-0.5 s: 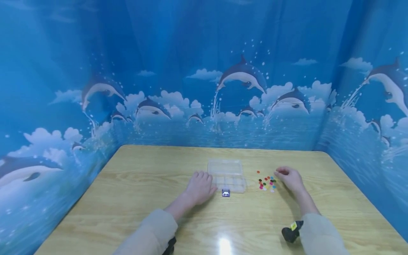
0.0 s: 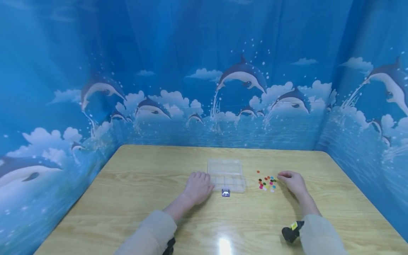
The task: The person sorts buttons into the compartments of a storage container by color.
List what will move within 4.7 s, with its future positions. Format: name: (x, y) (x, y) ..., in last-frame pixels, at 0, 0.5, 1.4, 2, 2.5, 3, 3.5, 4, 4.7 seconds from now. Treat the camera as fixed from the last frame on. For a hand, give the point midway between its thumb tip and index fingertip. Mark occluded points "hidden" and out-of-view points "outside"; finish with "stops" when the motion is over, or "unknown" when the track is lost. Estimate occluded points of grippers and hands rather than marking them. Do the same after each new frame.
yellow button: (277, 179) (277, 179) (276, 179) (277, 180) (277, 179) (273, 173) (263, 169) (251, 166) (236, 166)
right hand: (279, 175) (278, 177) (277, 179) (278, 182) (279, 178) (273, 171) (263, 168) (251, 166) (236, 166)

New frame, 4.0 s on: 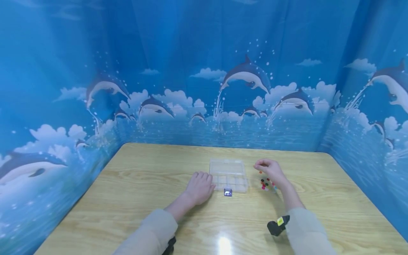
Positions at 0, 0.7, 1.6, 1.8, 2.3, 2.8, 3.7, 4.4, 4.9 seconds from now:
yellow button: (254, 166) (238, 166) (223, 169) (221, 169) (217, 171) (216, 173) (215, 180) stops
right hand: (254, 166) (239, 166) (223, 168) (221, 169) (217, 170) (215, 171) (230, 165) (255, 166) (268, 171)

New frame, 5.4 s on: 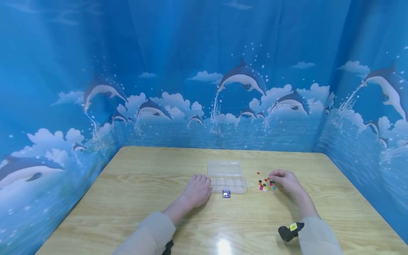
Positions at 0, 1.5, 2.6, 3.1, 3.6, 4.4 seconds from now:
yellow button: (267, 188) (267, 188) (265, 181) (259, 176) (250, 172) (237, 170)
right hand: (269, 176) (267, 188) (265, 179) (259, 176) (250, 172) (236, 170)

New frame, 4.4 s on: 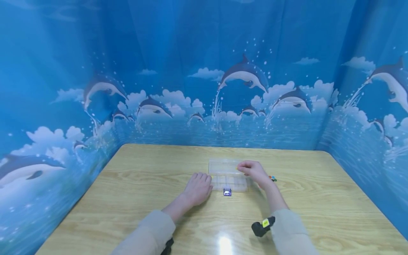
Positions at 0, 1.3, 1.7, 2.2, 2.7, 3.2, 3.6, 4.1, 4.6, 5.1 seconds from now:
yellow button: (238, 169) (219, 169) (215, 170) (215, 181) stops
right hand: (238, 168) (219, 167) (216, 168) (215, 170) (215, 168) (225, 164) (239, 163) (253, 160) (262, 161) (264, 164)

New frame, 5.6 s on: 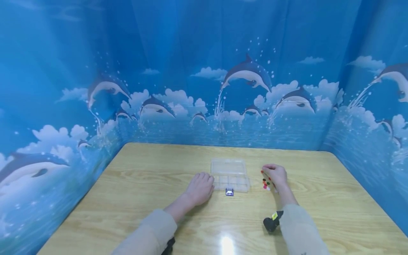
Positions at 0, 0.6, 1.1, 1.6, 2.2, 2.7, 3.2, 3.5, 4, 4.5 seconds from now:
orange-red button: (262, 171) (262, 172) (262, 172) (262, 173) (265, 170) (262, 165) (254, 163) (250, 163) (243, 165) (233, 167)
right hand: (264, 167) (262, 170) (262, 172) (264, 174) (265, 169) (262, 166) (255, 164) (250, 164) (243, 165) (234, 168)

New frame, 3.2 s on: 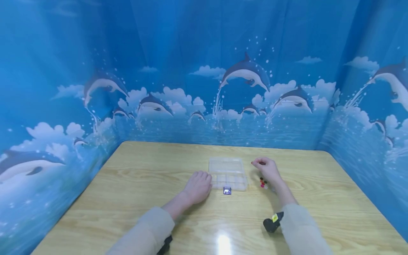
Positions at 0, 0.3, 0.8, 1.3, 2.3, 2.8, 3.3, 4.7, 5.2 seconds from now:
orange-red button: (252, 162) (248, 162) (241, 164) (232, 166) (224, 169) (222, 179) stops
right hand: (253, 163) (248, 163) (241, 164) (232, 167) (224, 170) (225, 168) (235, 164) (271, 165) (273, 168)

